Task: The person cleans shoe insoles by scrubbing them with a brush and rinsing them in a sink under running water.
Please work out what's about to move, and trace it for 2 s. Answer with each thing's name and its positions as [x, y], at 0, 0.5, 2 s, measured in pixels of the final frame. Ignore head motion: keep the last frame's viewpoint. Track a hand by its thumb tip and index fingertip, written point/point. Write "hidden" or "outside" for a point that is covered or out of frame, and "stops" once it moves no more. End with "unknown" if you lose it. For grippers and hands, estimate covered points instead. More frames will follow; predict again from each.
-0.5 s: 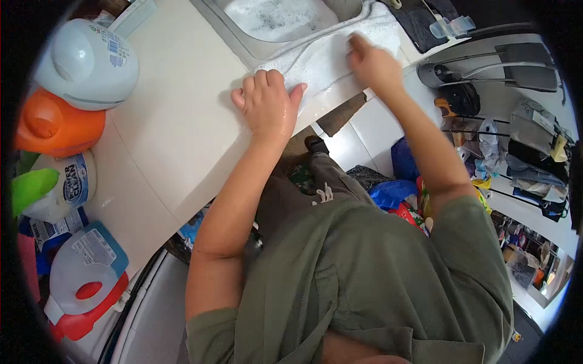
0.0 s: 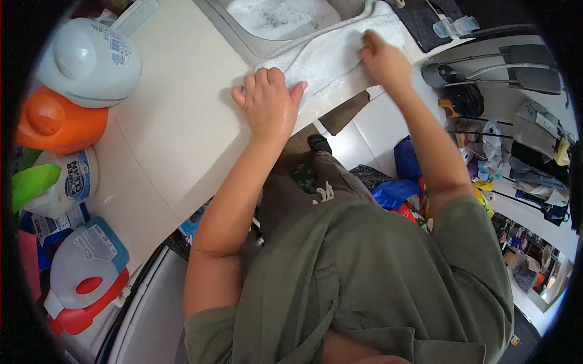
small scrubbing brush: [367, 41] [365, 35] [405, 9]
white wet cloth: [328, 55] [327, 54] [349, 45]
left hand: [301, 87]/[281, 83] [302, 86]/[281, 81] [323, 62]/[312, 42]
right hand: [363, 47]/[363, 38] [354, 45]/[350, 32] [390, 11]/outside

